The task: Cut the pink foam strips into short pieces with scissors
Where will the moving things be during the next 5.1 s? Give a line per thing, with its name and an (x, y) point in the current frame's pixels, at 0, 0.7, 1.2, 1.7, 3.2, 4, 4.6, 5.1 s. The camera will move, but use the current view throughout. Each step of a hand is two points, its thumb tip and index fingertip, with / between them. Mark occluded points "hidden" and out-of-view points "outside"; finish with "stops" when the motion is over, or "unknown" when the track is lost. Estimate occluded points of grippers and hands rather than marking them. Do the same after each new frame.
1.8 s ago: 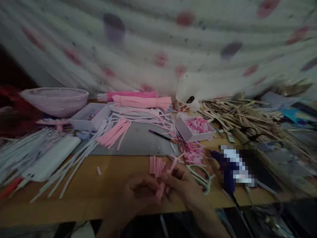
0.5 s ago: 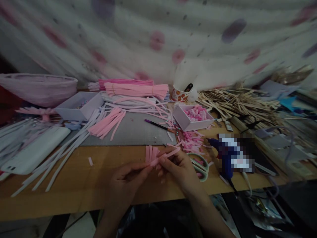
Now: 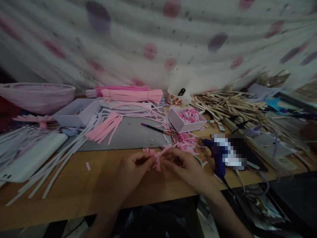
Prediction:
scissors with pale green handles: (196, 161) (179, 160) (180, 157) (192, 158) (138, 145) (151, 138) (191, 154) (196, 159)
pink foam strip: (161, 153) (123, 143) (127, 150) (131, 144) (134, 151) (130, 149) (147, 126) (128, 142)
short pink foam piece: (158, 161) (122, 147) (124, 155) (129, 152) hidden (133, 156) (153, 137) (127, 148)
left hand: (156, 159)/(157, 159) (128, 149)/(130, 152) (128, 157)/(129, 155) (136, 154)/(136, 151) (134, 157)/(139, 155) (135, 156)/(136, 157) (156, 133)/(157, 137) (129, 150)/(127, 153)
right hand: (164, 161)/(163, 160) (186, 164)/(186, 162) (186, 163)/(192, 164) (197, 165)/(178, 156) (134, 152)/(134, 142) (141, 143)/(146, 134) (179, 152)/(173, 147) (182, 155)/(179, 145)

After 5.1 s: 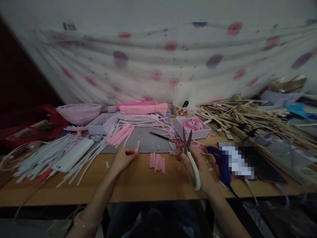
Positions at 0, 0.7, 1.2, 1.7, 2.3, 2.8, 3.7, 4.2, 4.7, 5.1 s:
scissors with pale green handles: (189, 155) (187, 156) (174, 154) (180, 156) (183, 155) (188, 154) (202, 161) (184, 166) (181, 171) (179, 176)
pink foam strip: (138, 145) (131, 146) (155, 134) (165, 146) (168, 144) (170, 142) (147, 155) (147, 158) (147, 157) (144, 157)
short pink foam piece: (137, 151) (131, 150) (153, 139) hidden hidden hidden (146, 160) (146, 162) (146, 162) (144, 162)
left hand: (139, 152)/(137, 155) (136, 153)/(135, 154) (154, 140)/(154, 142) (165, 143)/(165, 147) (169, 143)/(169, 146) (172, 144)/(171, 148) (151, 160)/(147, 163) (149, 160)/(147, 158) (149, 160)/(148, 158) (146, 159)/(146, 156)
right hand: (180, 154)/(178, 147) (177, 158)/(176, 148) (167, 160)/(169, 148) (171, 159)/(172, 151) (176, 156)/(177, 157) (181, 152)/(181, 155) (191, 159)/(192, 153) (190, 173)/(186, 162) (191, 175)/(183, 164) (186, 173)/(185, 172)

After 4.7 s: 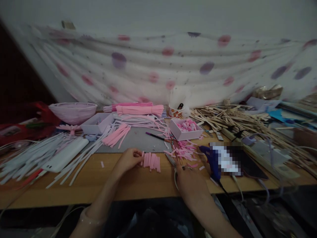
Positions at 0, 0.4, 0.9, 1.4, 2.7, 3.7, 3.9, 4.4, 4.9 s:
scissors with pale green handles: (175, 169) (174, 173) (181, 176) stops
short pink foam piece: (142, 161) (139, 162) (140, 155) hidden (151, 140) (157, 136) (157, 136) (154, 139) (154, 139)
long pink foam strip: hidden hidden hidden hidden (160, 126) (168, 128) (168, 128) (164, 131) (164, 131)
left hand: (145, 159)/(144, 157) (142, 159)/(142, 155) (140, 158)/(148, 151) (140, 157)/(148, 154) (155, 136)/(152, 137) (146, 131)/(146, 130) (153, 140)/(155, 133) (151, 141)/(153, 137) (154, 143)/(154, 136)
right hand: (184, 173)/(177, 163) (180, 172)/(179, 170) (147, 166)/(152, 145) (145, 164)/(149, 144) (154, 132)/(154, 135) (162, 130)/(163, 132) (161, 130)/(162, 133) (159, 132)/(160, 134) (159, 134)/(160, 135)

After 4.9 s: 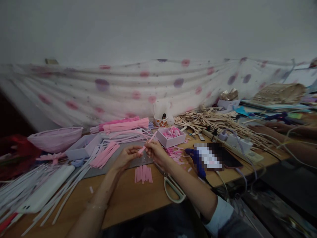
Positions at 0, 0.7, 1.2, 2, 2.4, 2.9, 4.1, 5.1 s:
long pink foam strip: (149, 141) (148, 141) (148, 141) (152, 138) (151, 140) (152, 140) (148, 144) (137, 138)
left hand: (141, 154)/(141, 148) (140, 153)/(140, 150) (140, 152)/(139, 148) (137, 147)/(138, 146) (137, 147)/(137, 145) (142, 149)/(142, 148) (144, 150)/(146, 154) (139, 148)/(139, 149)

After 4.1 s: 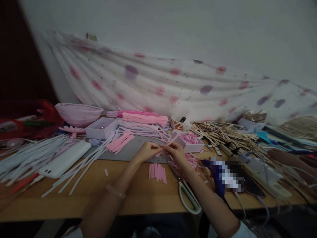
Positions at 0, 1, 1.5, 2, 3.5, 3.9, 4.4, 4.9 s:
short pink foam piece: (159, 153) (157, 149) (158, 149) (156, 149) (163, 149) (163, 152) (163, 152) (155, 144)
long pink foam strip: (168, 144) (160, 135) (160, 135) (159, 136) (172, 141) (172, 143) (170, 141) (157, 132)
left hand: (164, 149)/(164, 153) (161, 145)/(159, 146) (161, 146)/(159, 146) (159, 145)/(158, 144) (163, 156)/(165, 148) (164, 156)/(165, 149) (164, 153)/(162, 157) (158, 143)/(157, 144)

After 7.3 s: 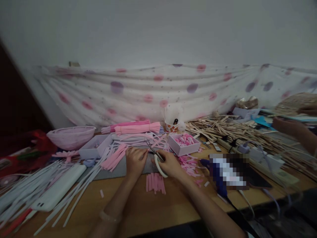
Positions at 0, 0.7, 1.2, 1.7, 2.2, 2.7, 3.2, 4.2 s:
scissors with pale green handles: (156, 157) (156, 157) (158, 158) (172, 163) (185, 183) (161, 146) (160, 151) (152, 150)
short pink foam piece: hidden hidden hidden (143, 150) (146, 153) (150, 157) (152, 160) (147, 157)
long pink foam strip: (155, 143) (156, 143) (158, 145) (153, 162) (153, 160) (150, 151) (151, 153) (148, 153)
left hand: (148, 151)/(149, 151) (148, 152)/(149, 153) (148, 152)/(150, 153) (143, 149)/(144, 150) (147, 161)/(150, 162) (153, 154)/(151, 155) (156, 160)/(155, 162) (150, 161)/(148, 163)
right hand: (154, 161)/(152, 158) (155, 160)/(153, 159) (157, 160)/(155, 162) (173, 166)/(172, 161) (187, 188)/(183, 178) (152, 150)/(159, 144) (152, 155)/(157, 147) (148, 153)/(151, 148)

